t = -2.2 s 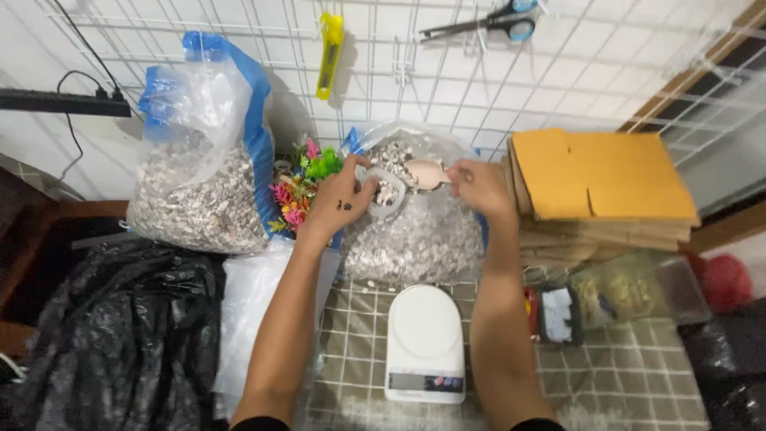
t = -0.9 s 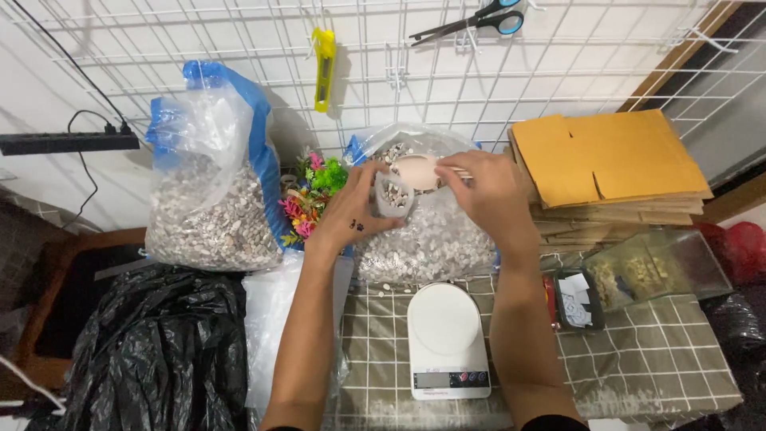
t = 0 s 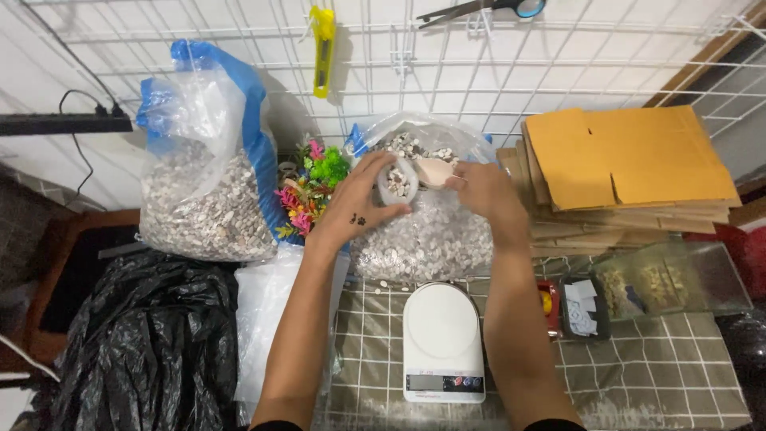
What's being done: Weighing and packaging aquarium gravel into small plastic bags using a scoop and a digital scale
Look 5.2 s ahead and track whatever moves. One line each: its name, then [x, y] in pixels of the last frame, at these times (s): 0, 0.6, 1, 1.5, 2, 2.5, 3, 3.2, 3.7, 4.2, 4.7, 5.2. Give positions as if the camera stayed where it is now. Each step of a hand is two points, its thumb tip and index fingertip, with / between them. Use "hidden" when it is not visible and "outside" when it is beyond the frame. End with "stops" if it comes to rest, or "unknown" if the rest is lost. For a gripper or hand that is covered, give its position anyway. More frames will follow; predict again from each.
pale pink plastic scoop: [438, 174] [429, 156] [450, 157] [412, 163] [441, 170] [427, 162] [433, 167] stops
small clear plastic bag of gravel: [397, 184] [393, 182] [395, 182] [390, 184] [390, 185] [391, 187] [387, 190] [387, 188] [387, 199] [331, 262] [339, 274] [471, 312]
left hand: [413, 208]/[397, 156] [400, 208]/[390, 199] [393, 177]/[392, 166] [369, 166]/[377, 169] [368, 166]/[371, 163] [384, 177]/[387, 175] [362, 148]/[359, 154] [358, 145]/[357, 154] [341, 179]/[333, 188] [353, 125]/[346, 159] [314, 176]/[303, 138] [433, 343]/[433, 317]
right hand: [450, 177]/[455, 183] [446, 159]/[447, 163] [472, 161]/[469, 168] [430, 171]/[422, 164] [463, 174]/[469, 178] [427, 182]/[431, 162] [413, 186]/[410, 157] [377, 198]/[377, 144] [388, 206]/[383, 180] [329, 260]/[323, 234] [338, 267]/[330, 250] [474, 305]/[473, 282]

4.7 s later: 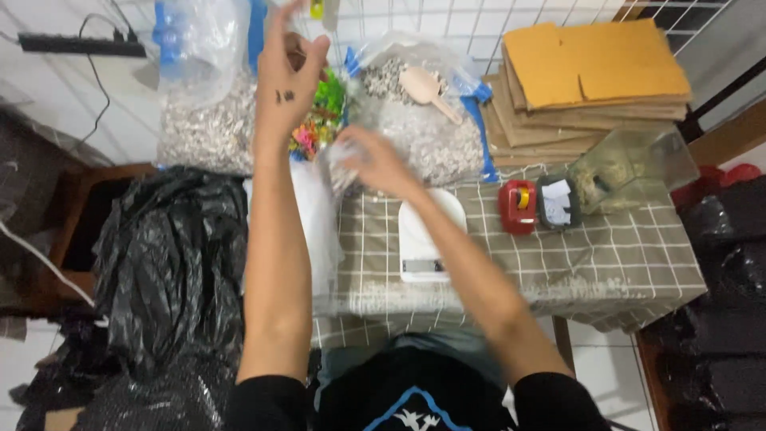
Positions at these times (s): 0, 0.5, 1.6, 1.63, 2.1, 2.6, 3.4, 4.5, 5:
small clear plastic bag of gravel: [343, 168] [460, 198] [482, 191] [483, 189] [468, 199] [467, 199] [436, 209] [436, 179] [400, 122]
left hand: [321, 41]/[311, 6] [428, 224]/[427, 203] [429, 201]/[422, 172] [425, 199]/[421, 173] [402, 197]/[411, 188] [401, 193]/[409, 181] [389, 191]/[402, 177] [421, 202]/[413, 167] [408, 141]/[376, 115]
right hand: [342, 159]/[334, 144] [463, 190]/[461, 169] [486, 186]/[490, 167] [486, 186]/[489, 167] [473, 184]/[474, 177] [475, 189]/[471, 175] [473, 194]/[489, 161] [430, 210]/[445, 178] [446, 119]/[451, 97]

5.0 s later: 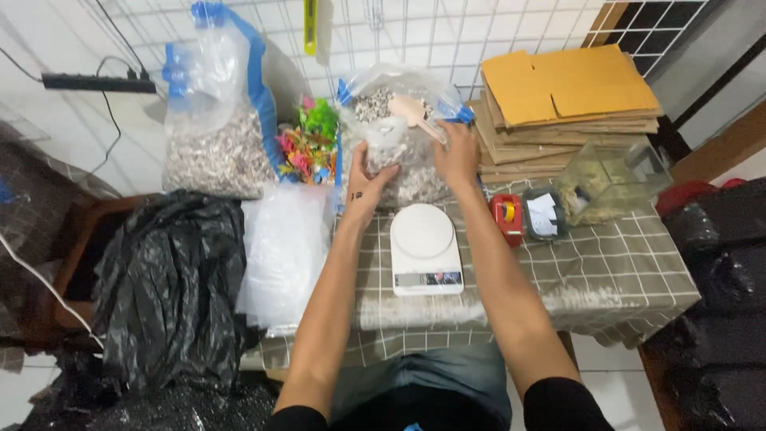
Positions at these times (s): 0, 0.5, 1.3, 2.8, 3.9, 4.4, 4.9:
small clear plastic bag of gravel: [387, 144] [376, 121] [408, 100] [424, 197] [424, 212] stops
left hand: [396, 161]/[365, 139] [392, 146]/[364, 124] [412, 127]/[415, 126] [418, 219]/[403, 182] [388, 221]/[386, 197] [399, 176]/[405, 158] [393, 188]/[400, 181]
right hand: [433, 141]/[436, 121] [439, 124]/[448, 114] [398, 105]/[428, 59] [436, 211]/[445, 181] [458, 211]/[458, 189] [440, 155]/[441, 137] [448, 136]/[448, 126]

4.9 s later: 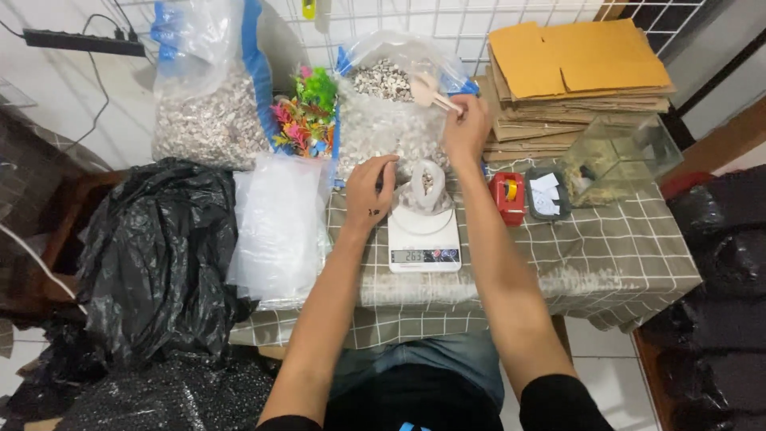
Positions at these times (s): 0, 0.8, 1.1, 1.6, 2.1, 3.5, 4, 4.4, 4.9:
pale pink plastic scoop: [430, 93] [426, 176] [421, 183] [426, 174] [446, 187] [444, 124] [464, 172] [453, 187] [449, 184]
left hand: [392, 164]/[400, 157] [431, 206]/[406, 151] [426, 202]/[398, 152] [441, 213]/[418, 150] [445, 213]/[426, 152] [380, 175]/[387, 157] [393, 179]/[403, 175] [401, 181]/[408, 177] [402, 183]/[412, 175]
right hand: [450, 113]/[451, 103] [446, 140]/[446, 139] [431, 159]/[434, 137] [419, 165]/[417, 153] [478, 163]/[470, 163] [471, 116]/[466, 108] [520, 156]/[507, 149] [496, 169]/[485, 158] [485, 155]/[472, 158]

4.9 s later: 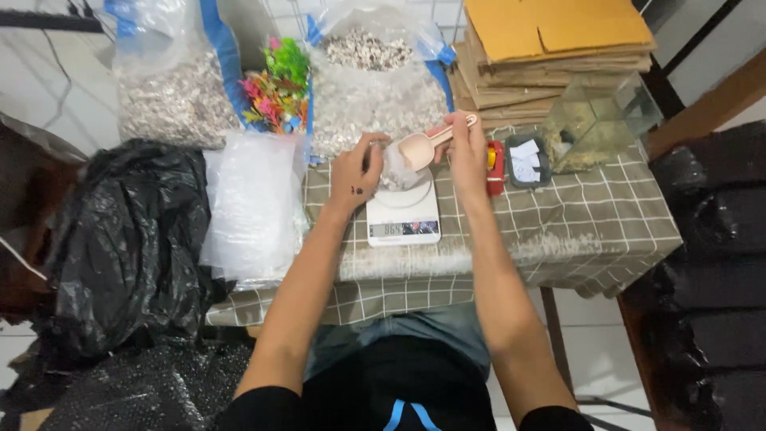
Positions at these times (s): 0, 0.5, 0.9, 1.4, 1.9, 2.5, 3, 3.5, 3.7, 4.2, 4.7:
pale pink plastic scoop: [424, 146] [427, 136] [442, 144] [414, 43] [448, 100] [438, 141] [434, 147] [436, 138] [442, 138] [408, 49] [459, 119]
left hand: [378, 151]/[389, 142] [380, 145]/[376, 118] [375, 146]/[385, 147] [361, 142]/[376, 127] [364, 146]/[379, 133] [375, 148]/[389, 144] [422, 193]/[416, 146] [403, 167]/[396, 151] [401, 171]/[388, 153] [374, 149]/[371, 122] [373, 150]/[361, 118]
right hand: [462, 116]/[449, 120] [461, 109]/[453, 111] [486, 126]/[478, 128] [413, 49]/[411, 40] [508, 97]/[488, 90] [489, 100]/[465, 103] [480, 111]/[458, 118] [487, 103]/[467, 105] [495, 104]/[475, 108] [412, 47]/[408, 52] [495, 123]/[487, 113]

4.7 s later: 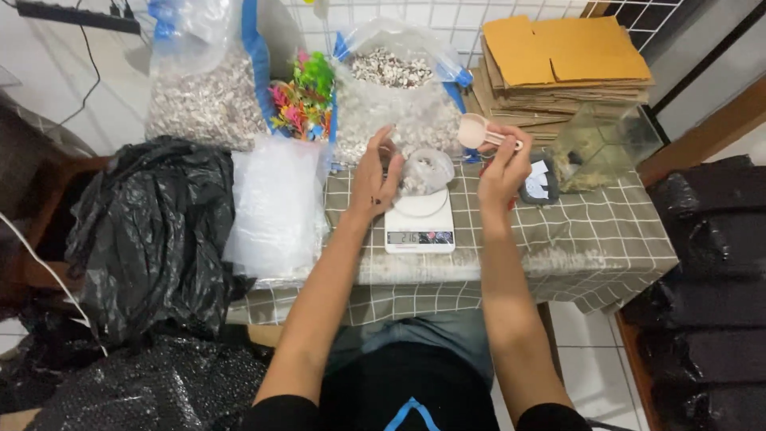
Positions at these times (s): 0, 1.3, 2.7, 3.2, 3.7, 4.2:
pale pink plastic scoop: [480, 133] [456, 158] [458, 148] [440, 70] [462, 131] [462, 156]
left hand: [400, 157]/[389, 126] [429, 185]/[422, 148] [430, 175]/[415, 154] [411, 161]/[412, 155] [391, 150]/[403, 144] [441, 190]/[426, 145]
right hand: [515, 137]/[506, 129] [512, 139]/[491, 137] [511, 127]/[495, 132] [478, 58]/[475, 62] [529, 133]/[508, 123] [527, 134]/[501, 133]

